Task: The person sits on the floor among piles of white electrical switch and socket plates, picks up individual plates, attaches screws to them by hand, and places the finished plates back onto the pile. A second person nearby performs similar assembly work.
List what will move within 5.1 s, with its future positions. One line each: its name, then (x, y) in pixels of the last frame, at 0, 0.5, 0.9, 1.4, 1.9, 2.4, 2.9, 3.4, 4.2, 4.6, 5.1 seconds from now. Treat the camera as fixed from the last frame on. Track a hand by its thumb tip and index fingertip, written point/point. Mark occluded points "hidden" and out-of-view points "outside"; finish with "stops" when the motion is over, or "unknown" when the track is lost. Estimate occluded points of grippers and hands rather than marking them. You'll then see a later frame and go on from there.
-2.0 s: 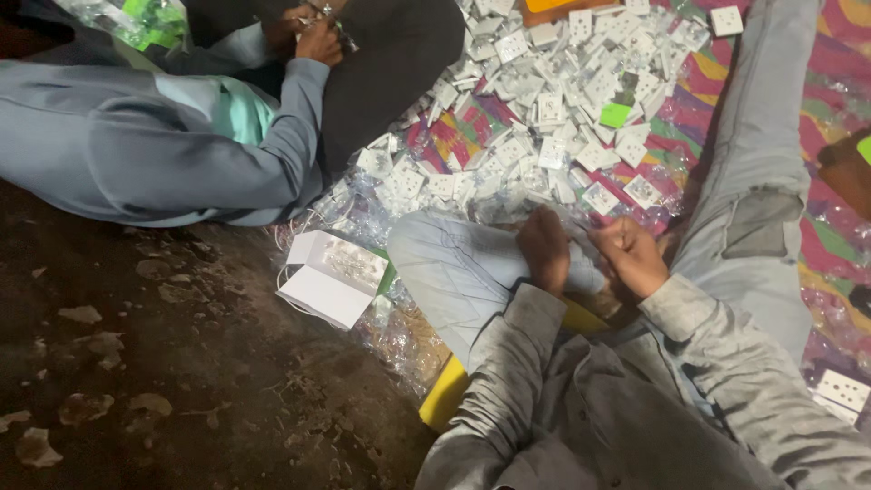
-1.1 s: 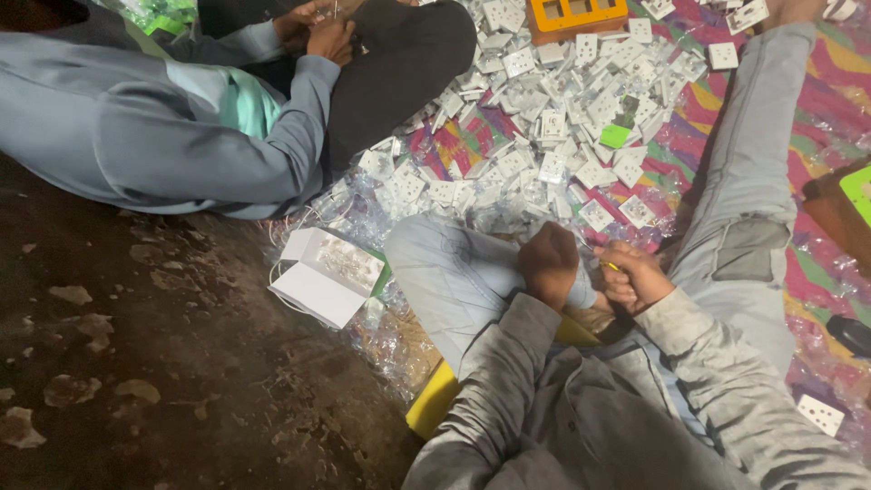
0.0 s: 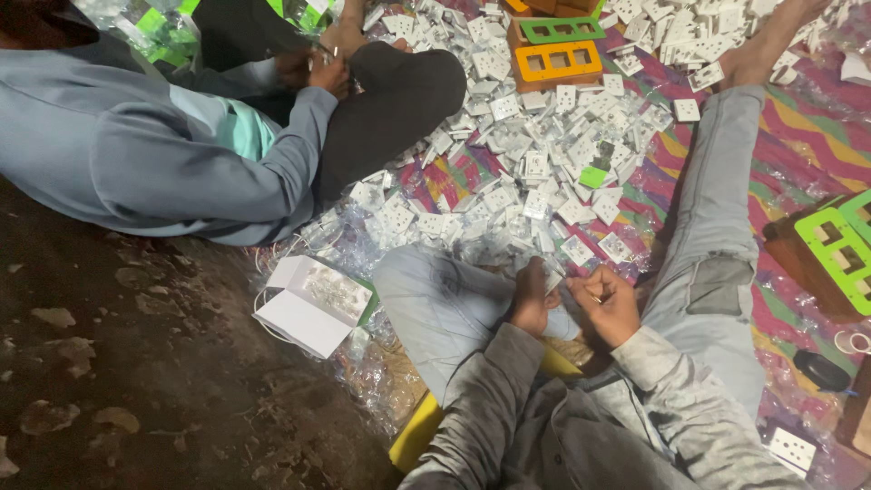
white socket plate: (551, 279) (544, 289) (550, 277) hidden hidden hidden hidden (565, 273) (559, 285) (520, 264) (543, 265)
left hand: (539, 261)/(550, 275) (545, 263)/(548, 281) (534, 252)/(552, 265) (529, 250)/(537, 260) (539, 256)/(541, 262) (560, 262)/(554, 255) (541, 242)/(551, 265) (551, 251)/(566, 269) (555, 269)/(561, 291) (504, 259)/(519, 254) (545, 274)/(551, 267)
right hand: (574, 285)/(586, 292) (561, 298)/(576, 300) (571, 287)/(576, 285) (571, 290)/(585, 291) (572, 289)/(590, 296) (578, 292)/(583, 285) (585, 297)/(590, 289) (585, 274)/(599, 269) (570, 298)/(576, 298) (580, 286)/(580, 281) (576, 282)/(579, 264)

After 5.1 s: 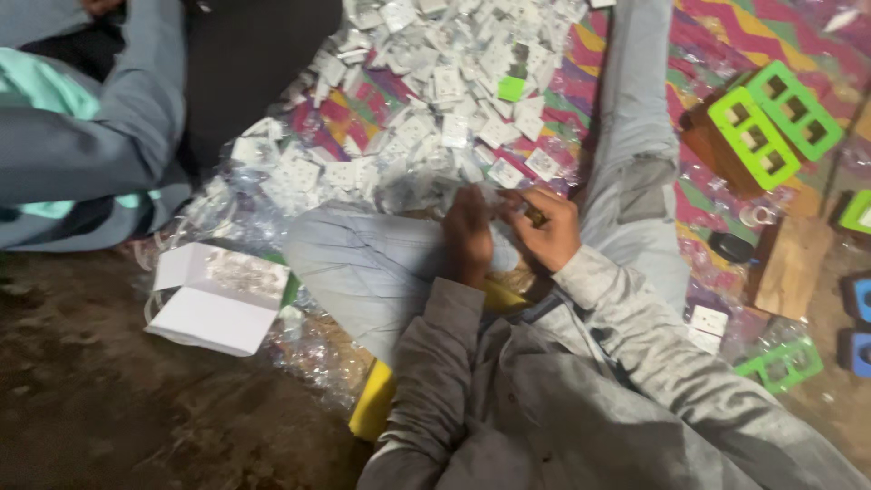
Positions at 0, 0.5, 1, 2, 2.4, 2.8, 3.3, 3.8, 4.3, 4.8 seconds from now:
yellow-handled screwdriver: (531, 214) hidden hidden (549, 193) (555, 219) (549, 213) (540, 203) (522, 226) (514, 239) (527, 217)
white socket plate: (473, 196) (502, 194) (497, 196) (518, 200) (507, 207) (484, 198) (451, 204) (447, 207) (440, 216) (446, 211)
left hand: (477, 205)/(482, 196) (517, 196)/(497, 186) (498, 183)/(489, 197) (505, 177)/(509, 181) (489, 168)/(515, 192) (453, 176)/(491, 176) (413, 187)/(445, 191) (416, 190)/(442, 192) (409, 198)/(426, 193) (412, 198)/(426, 192)
right hand: (508, 211)/(509, 191) (529, 195)/(533, 188) (514, 211)/(511, 193) (529, 186)/(526, 181) (543, 179)/(540, 174) (535, 184)/(531, 180) (521, 208)/(522, 204) (510, 244)/(510, 237) (509, 253)/(507, 249) (512, 224)/(510, 215)

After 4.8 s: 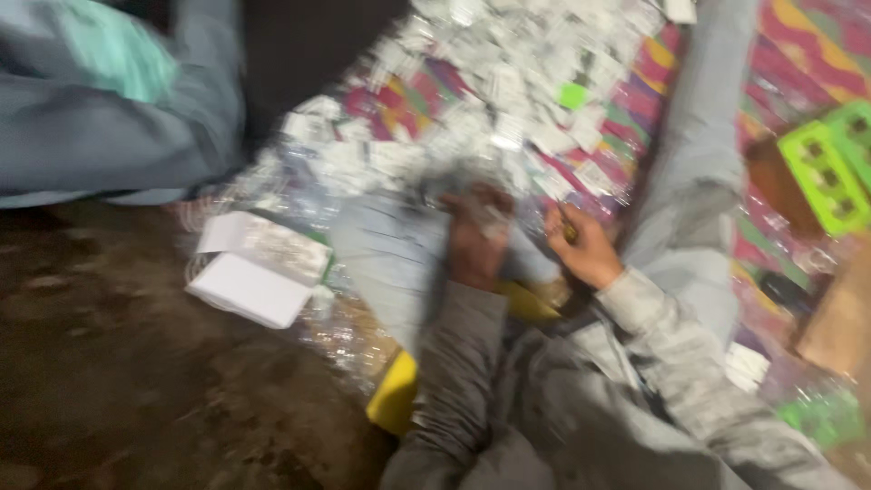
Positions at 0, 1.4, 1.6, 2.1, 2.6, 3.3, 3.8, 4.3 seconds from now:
yellow-handled screwdriver: (568, 229) (588, 209) (593, 208) (600, 205) (600, 202) (615, 192) hidden hidden
white socket plate: (487, 212) (552, 191) (555, 194) (563, 199) (565, 199) (579, 189) (580, 188) (555, 208)
left hand: (454, 194)/(470, 191) (556, 209)/(550, 178) (554, 207)/(550, 187) (549, 200)/(549, 193) (544, 192)/(547, 190) (286, 255)/(300, 217) (569, 172)/(546, 159) (539, 189)/(545, 191)
right hand: (552, 234)/(551, 224) (563, 207)/(570, 194) (566, 203)/(573, 197) (576, 197)/(577, 196) (577, 196)/(581, 193) (591, 183)/(594, 190) (592, 186)/(590, 190) (569, 211)/(569, 211)

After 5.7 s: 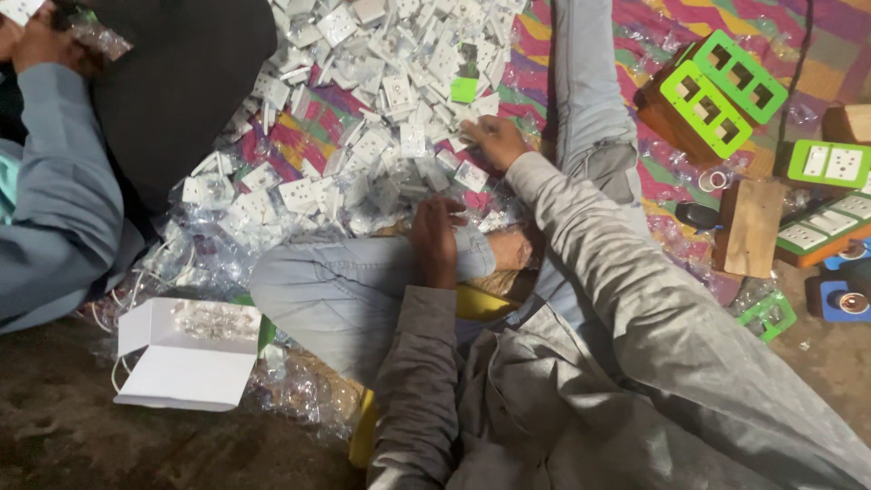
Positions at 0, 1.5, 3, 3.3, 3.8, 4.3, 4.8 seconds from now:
white socket plate: (471, 125) (493, 117) stops
white socket plate: hidden hidden (450, 213) (447, 212) (453, 218) (458, 231) (460, 210)
left hand: (435, 199)/(451, 206) (432, 203)/(446, 212) (434, 201)/(449, 207) (429, 197)/(445, 210) (428, 198)/(447, 217) (454, 214)/(476, 226) (436, 207)/(448, 198)
right hand: (459, 119)/(473, 138) (468, 158)/(456, 136) (485, 242)/(475, 223) (467, 262)/(472, 221) (471, 224)/(479, 216) (490, 227)/(493, 217) (471, 231)/(473, 196)

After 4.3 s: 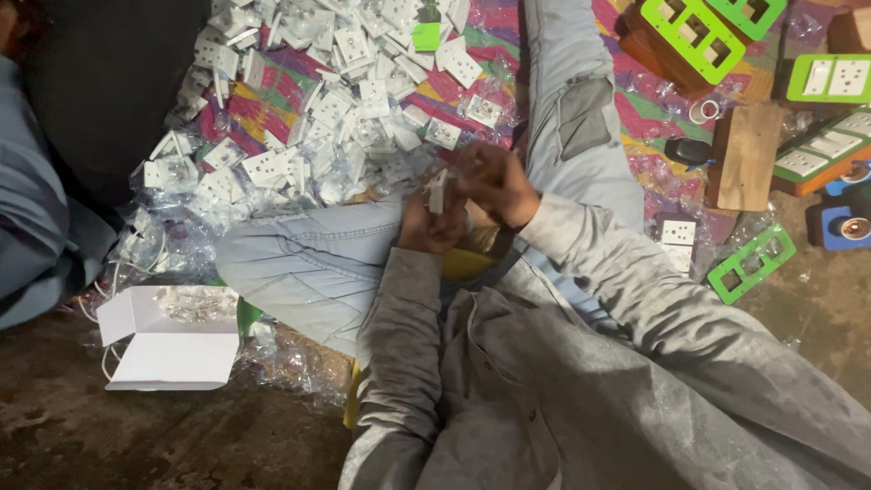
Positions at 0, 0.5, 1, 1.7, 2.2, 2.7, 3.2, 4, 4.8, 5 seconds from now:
yellow-handled screwdriver: hidden hidden (493, 138) (500, 137) (492, 164) (486, 187) (481, 189) (468, 179) (463, 188) (470, 183)
white socket plate: (437, 192) (434, 169) (443, 174) (433, 179) (440, 179) (452, 185) (463, 191) (447, 175) (437, 175) (434, 178)
left hand: (432, 174)/(455, 185) (409, 168)/(423, 157) (419, 157)/(446, 172) (409, 161)/(436, 178) (415, 161)/(442, 174) (445, 184)/(447, 166) (459, 159)/(463, 167) (420, 153)/(443, 160) (409, 151)/(438, 162) (410, 148)/(433, 156)
right hand: (465, 184)/(468, 173) (444, 190)/(443, 152) (473, 153)/(472, 154) (469, 143)/(493, 143) (454, 170)/(445, 153) (477, 198)/(472, 174) (476, 198)/(469, 176) (461, 185)/(458, 169) (467, 191)/(447, 173) (451, 189)/(449, 174)

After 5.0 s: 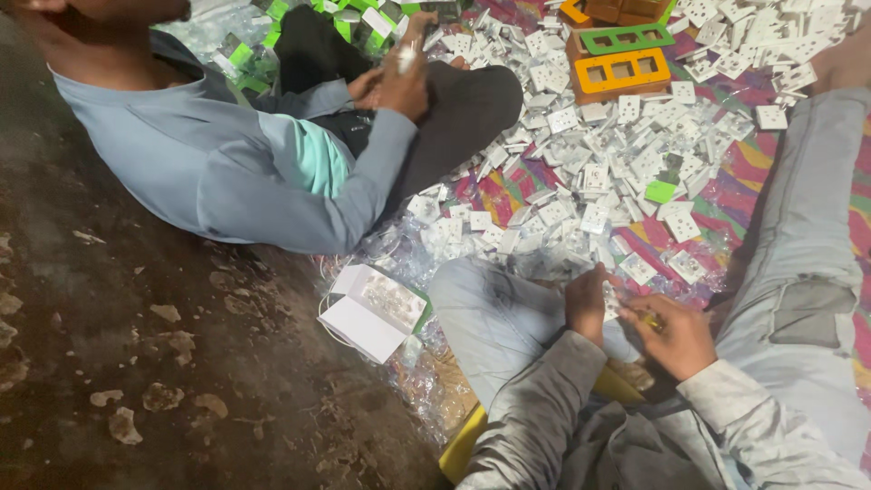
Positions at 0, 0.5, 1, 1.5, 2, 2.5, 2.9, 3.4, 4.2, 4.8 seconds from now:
white socket plate: (608, 301) (614, 289) (605, 293) (602, 292) (590, 286) (607, 299) (605, 300) (605, 304) (604, 310) (617, 312)
left hand: (598, 267)/(616, 283) (615, 277)/(597, 256) (576, 262)/(583, 255) (558, 262)/(603, 279) (567, 262)/(581, 274) (583, 271)/(596, 283) (578, 276)/(593, 289) (577, 273)/(595, 293) (586, 280)/(599, 296) (607, 291)/(609, 291)
right hand: (626, 316)/(630, 303) (636, 307)/(642, 296) (643, 305)/(638, 296) (639, 307)/(639, 301) (633, 317)/(629, 304) (624, 315)/(634, 314) (629, 320)/(637, 313) (623, 319)/(636, 322) (630, 330)/(632, 323) (626, 323)/(637, 290)

